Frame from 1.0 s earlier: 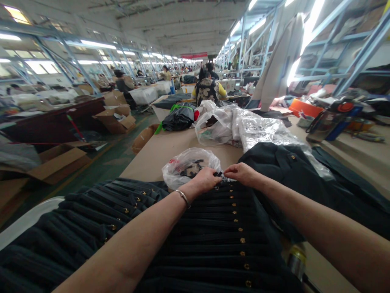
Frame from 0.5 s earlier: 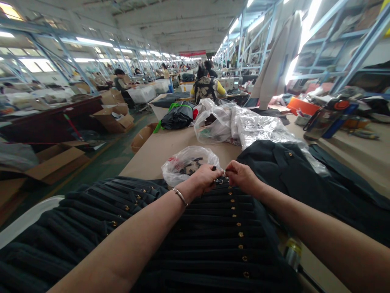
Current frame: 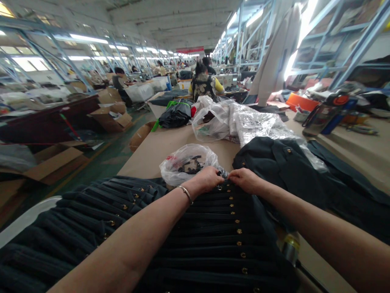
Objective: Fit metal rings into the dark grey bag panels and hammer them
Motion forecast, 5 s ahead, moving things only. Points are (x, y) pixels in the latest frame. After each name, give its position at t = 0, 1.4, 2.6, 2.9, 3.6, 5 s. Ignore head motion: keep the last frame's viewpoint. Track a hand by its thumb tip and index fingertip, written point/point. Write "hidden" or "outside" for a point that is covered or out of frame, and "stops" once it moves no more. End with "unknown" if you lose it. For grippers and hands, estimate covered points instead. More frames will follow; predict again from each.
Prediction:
left hand: (223, 182)/(222, 183) (223, 184)/(222, 186) (224, 170)/(219, 177) (224, 174)/(219, 179) (225, 190)/(222, 190) (227, 179)/(221, 181)
right hand: (232, 181)/(227, 183) (233, 186)/(230, 189) (219, 178)/(223, 180) (225, 177)/(231, 180) (234, 190)/(230, 191) (227, 180)/(228, 182)

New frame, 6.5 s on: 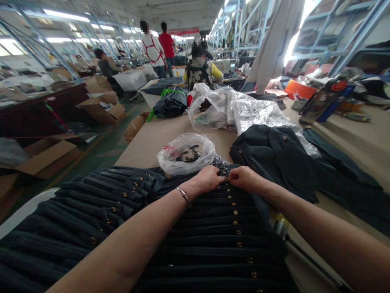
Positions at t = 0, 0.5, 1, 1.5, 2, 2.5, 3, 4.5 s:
left hand: (222, 179)/(219, 182) (217, 179)/(215, 180) (220, 179)/(220, 183) (226, 180)/(223, 185) (225, 186)/(222, 191) (219, 186)/(219, 185) (227, 188)/(228, 187) (225, 189)/(224, 194)
right hand: (234, 182)/(229, 183) (230, 179)/(226, 180) (224, 166)/(225, 166) (228, 183)/(228, 187) (236, 189)/(230, 191) (231, 186)/(229, 188) (223, 180)/(223, 180) (237, 196)/(233, 197)

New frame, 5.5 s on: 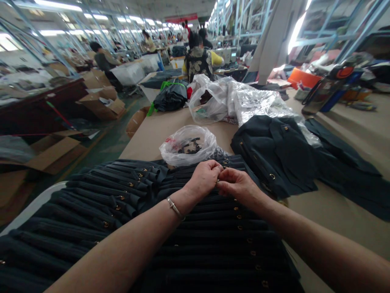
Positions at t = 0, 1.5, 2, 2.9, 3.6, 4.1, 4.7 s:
bunch of small dark zipper pull tabs: (216, 184) hidden hidden (214, 197) hidden hidden hidden
left hand: (221, 169)/(222, 175) (231, 189)/(228, 193) (229, 190)/(227, 194) (224, 171)/(227, 186) (233, 193)/(228, 198) (232, 198)/(227, 204) (229, 192)/(222, 201)
right hand: (216, 186)/(218, 182) (242, 191)/(237, 193) (242, 192)/(237, 194) (219, 197)/(215, 195) (235, 188)/(235, 189) (242, 197)/(235, 199) (241, 195)/(241, 198)

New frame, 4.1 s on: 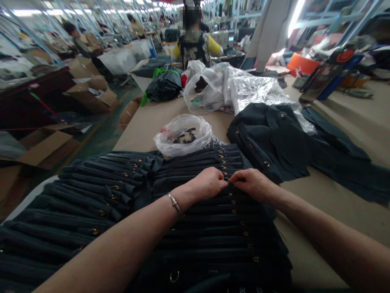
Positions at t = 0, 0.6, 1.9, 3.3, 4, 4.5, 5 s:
left hand: (226, 185)/(221, 191) (223, 179)/(217, 187) (227, 190)/(221, 197) (217, 158)/(224, 172) (221, 166)/(223, 182) (231, 198)/(228, 204) (229, 196)/(226, 203)
right hand: (236, 184)/(229, 186) (235, 182)/(234, 185) (237, 192)/(233, 196) (211, 190)/(211, 189) (231, 176)/(232, 174) (236, 200)/(224, 188) (241, 200)/(238, 204)

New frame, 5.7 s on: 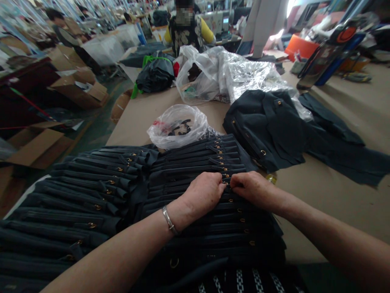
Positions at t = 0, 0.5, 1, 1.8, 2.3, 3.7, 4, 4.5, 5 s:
bunch of small dark zipper pull tabs: hidden (196, 179) (202, 176) hidden hidden (211, 195) hidden hidden hidden
dark pull tab with metal ring: hidden hidden (208, 191) (233, 195) (229, 193) (227, 192) hidden hidden hidden
dark pull tab with metal ring: hidden hidden hidden hidden hidden (230, 186) (239, 204) stops
left hand: (224, 185)/(220, 190) (211, 152)/(209, 164) (202, 147)/(206, 159) (232, 195)/(229, 203) (229, 196)/(222, 204) (224, 178)/(222, 185) (235, 203)/(232, 213) (234, 207)/(228, 215) (234, 197)/(227, 203)
right hand: (237, 188)/(235, 193) (223, 196)/(224, 199) (210, 197)/(211, 194) (233, 195)/(235, 203) (236, 197)/(235, 204) (233, 194)/(238, 191) (244, 208)/(242, 208) (245, 208)/(241, 211) (241, 204)/(240, 207)

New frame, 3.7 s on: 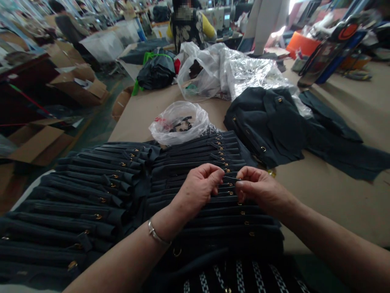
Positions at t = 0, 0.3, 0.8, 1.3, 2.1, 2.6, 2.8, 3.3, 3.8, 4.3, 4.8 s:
bunch of small dark zipper pull tabs: (213, 187) hidden hidden hidden (228, 203) hidden hidden hidden hidden hidden hidden
dark pull tab with metal ring: (231, 179) (239, 197) (237, 197) (238, 195) hidden hidden hidden hidden hidden hidden hidden
dark pull tab with metal ring: hidden hidden hidden hidden (234, 187) (243, 208) (247, 199) (246, 198) (242, 206) (240, 206) hidden
left hand: (225, 171)/(223, 178) (236, 195)/(233, 205) (235, 200)/(229, 207) (235, 190)/(228, 196) (233, 179)/(235, 197) (243, 207)/(240, 216) (247, 201)/(242, 210) (249, 203)/(244, 206) (241, 209)/(235, 218) (240, 212)/(233, 218) (237, 219)/(236, 223)
right hand: (235, 186)/(239, 184) (244, 201)/(242, 201) (245, 201)/(241, 204) (242, 197)/(241, 200) (232, 189)/(239, 195) (248, 209)/(247, 214) (250, 206)/(244, 197) (249, 200)/(244, 204) (251, 210)/(247, 214) (252, 213)/(254, 219) (250, 212)/(244, 217)

